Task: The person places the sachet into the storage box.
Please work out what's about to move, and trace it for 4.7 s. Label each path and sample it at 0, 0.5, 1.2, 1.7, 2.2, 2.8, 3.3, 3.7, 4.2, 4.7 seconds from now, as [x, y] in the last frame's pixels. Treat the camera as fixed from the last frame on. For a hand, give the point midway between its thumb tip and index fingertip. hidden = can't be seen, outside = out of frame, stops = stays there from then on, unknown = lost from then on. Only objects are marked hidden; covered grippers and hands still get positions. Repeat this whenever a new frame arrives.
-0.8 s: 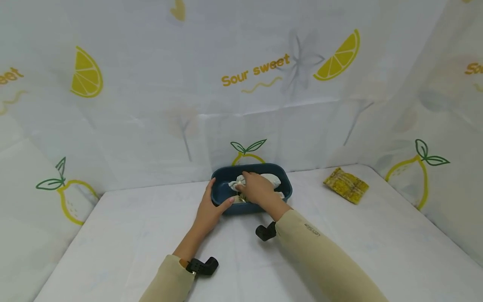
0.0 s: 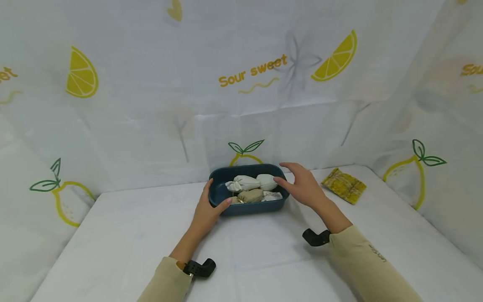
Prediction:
yellow patterned sachet: [344, 185] [344, 185] [342, 182] [338, 180] [332, 182] [328, 184] [326, 180] [316, 169] [278, 166] [252, 183]
right hand: [284, 172] [313, 171] [336, 172] [340, 177] [336, 180] [333, 182] [331, 176] [319, 166] [280, 163] [253, 181]

